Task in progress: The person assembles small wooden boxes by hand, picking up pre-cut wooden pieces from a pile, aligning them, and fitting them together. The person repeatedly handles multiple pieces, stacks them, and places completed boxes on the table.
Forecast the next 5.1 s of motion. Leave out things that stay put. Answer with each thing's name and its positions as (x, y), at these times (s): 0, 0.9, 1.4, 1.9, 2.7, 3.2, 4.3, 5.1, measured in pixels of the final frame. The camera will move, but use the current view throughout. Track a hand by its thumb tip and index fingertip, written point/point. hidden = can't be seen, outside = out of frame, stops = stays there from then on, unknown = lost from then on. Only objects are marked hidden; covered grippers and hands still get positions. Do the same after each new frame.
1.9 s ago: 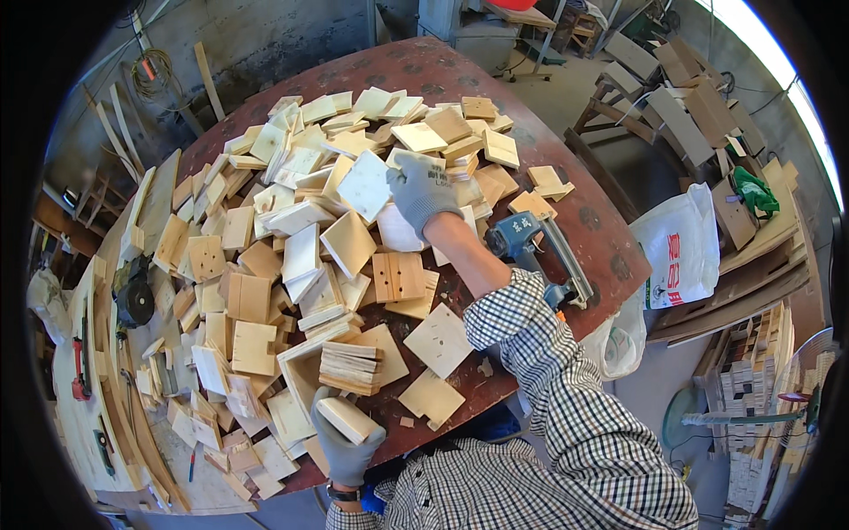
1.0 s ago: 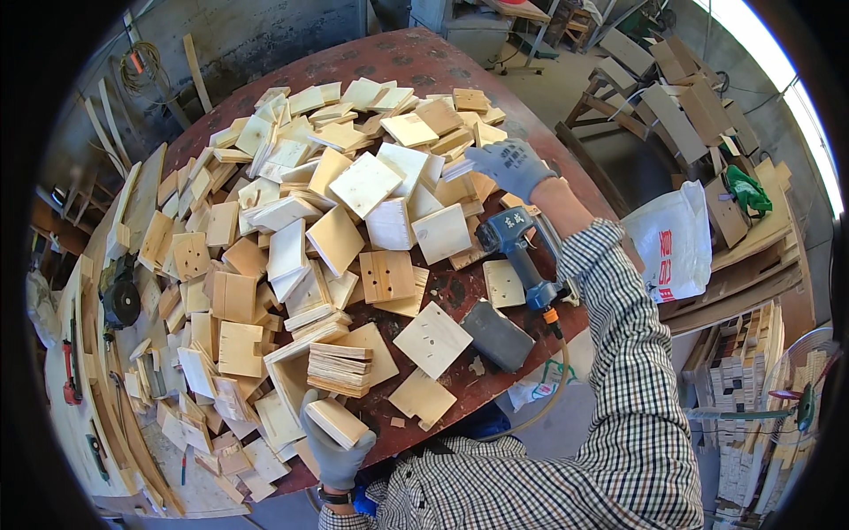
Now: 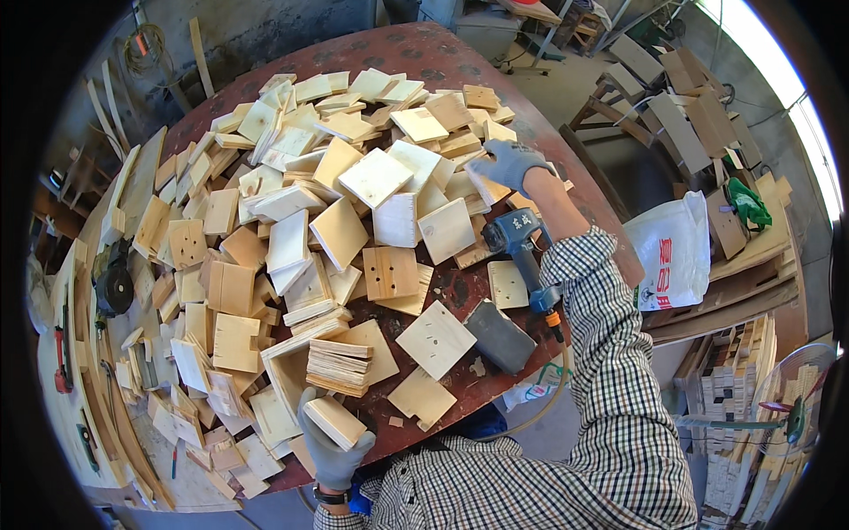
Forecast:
small tan plywood square: (336, 423) (339, 417) (345, 424) (347, 425) (334, 421) (343, 421) (349, 424) (358, 432)
cream plywood square: hidden hidden (345, 124) (337, 100) (360, 449) (347, 428) (405, 138) (343, 161)
left hand: (376, 437)/(310, 392) (378, 433)/(317, 385) (386, 439)/(324, 397) (388, 440)/(327, 393) (372, 458)/(325, 380) (391, 454)/(332, 382) (387, 450)/(338, 385) (396, 457)/(345, 395)
right hand: (481, 168)/(487, 154) (481, 198)/(480, 148) (374, 118)/(377, 112) (350, 132)/(357, 72) (393, 476)/(357, 407) (384, 451)/(353, 402) (440, 114)/(434, 94) (357, 179)/(345, 138)

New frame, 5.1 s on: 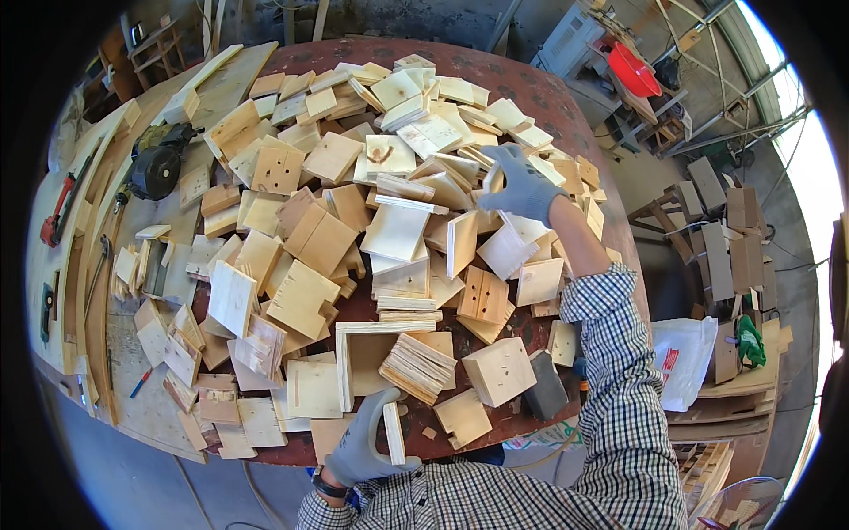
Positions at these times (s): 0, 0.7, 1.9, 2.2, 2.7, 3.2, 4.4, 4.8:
small tan plywood square: (394, 433) (392, 433) (399, 427) (389, 418) (380, 431) (383, 493) (421, 499) (425, 500)
pair of pale plywood squares: hidden hidden (445, 93) (532, 322) (464, 410) (425, 465) (439, 483) (442, 488)
cream plywood square: (494, 180) (497, 192) (507, 191) stops
left hand: (423, 467)/(395, 394) (421, 466)/(391, 392) (426, 461)/(398, 386) (412, 456)/(387, 380) (412, 471)/(380, 390) (432, 527)/(391, 435) (453, 511)/(440, 462) (453, 509)/(441, 461)
right hand: (483, 199)/(483, 155) (514, 198)/(503, 184) (471, 100)/(474, 73) (547, 330)/(511, 301) (496, 425)/(481, 387) (453, 467)/(432, 444) (434, 520)/(439, 439) (431, 524)/(439, 445)

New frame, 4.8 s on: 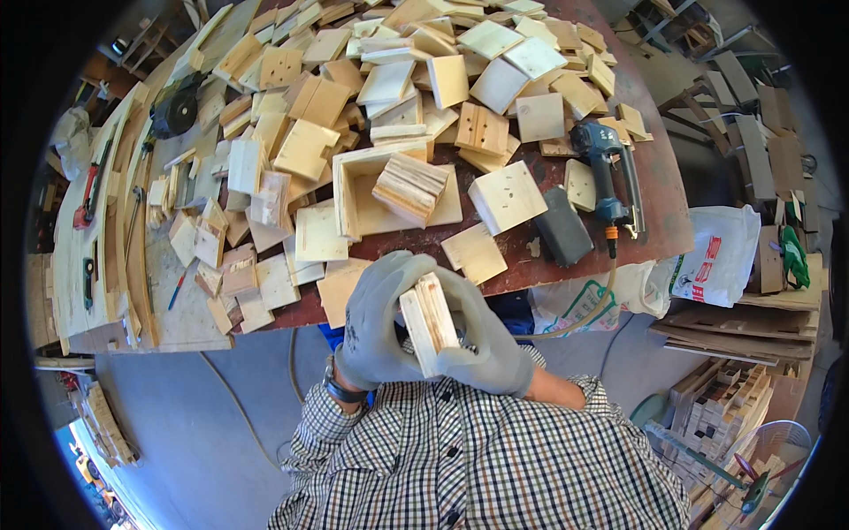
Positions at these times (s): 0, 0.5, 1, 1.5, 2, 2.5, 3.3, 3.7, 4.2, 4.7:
small tan plywood square: (418, 331) (420, 331) (422, 322) (419, 323) (417, 322) (417, 320) (303, 266) (310, 254) (272, 260) (257, 271)
pair of pale plywood squares: (436, 315) (438, 315) (440, 304) (436, 306) (435, 304) (433, 303) (466, 279) (472, 280) (463, 283) (459, 288)
left hand: (454, 351)/(424, 266) (457, 351)/(419, 272) (461, 343)/(422, 259) (458, 349)/(420, 262) (455, 348)/(419, 262) (453, 346)/(419, 260) (331, 279)/(270, 238) (335, 269)/(286, 219) (297, 270)/(243, 239) (315, 245)/(286, 230)
right hand: (426, 365)/(436, 269) (433, 358)/(432, 269) (436, 349)/(438, 262) (434, 348)/(432, 267) (433, 345)/(431, 267) (432, 343)/(428, 266) (500, 283)/(439, 276) (503, 285)/(453, 266) (490, 287)/(445, 272) (480, 288)/(438, 276)

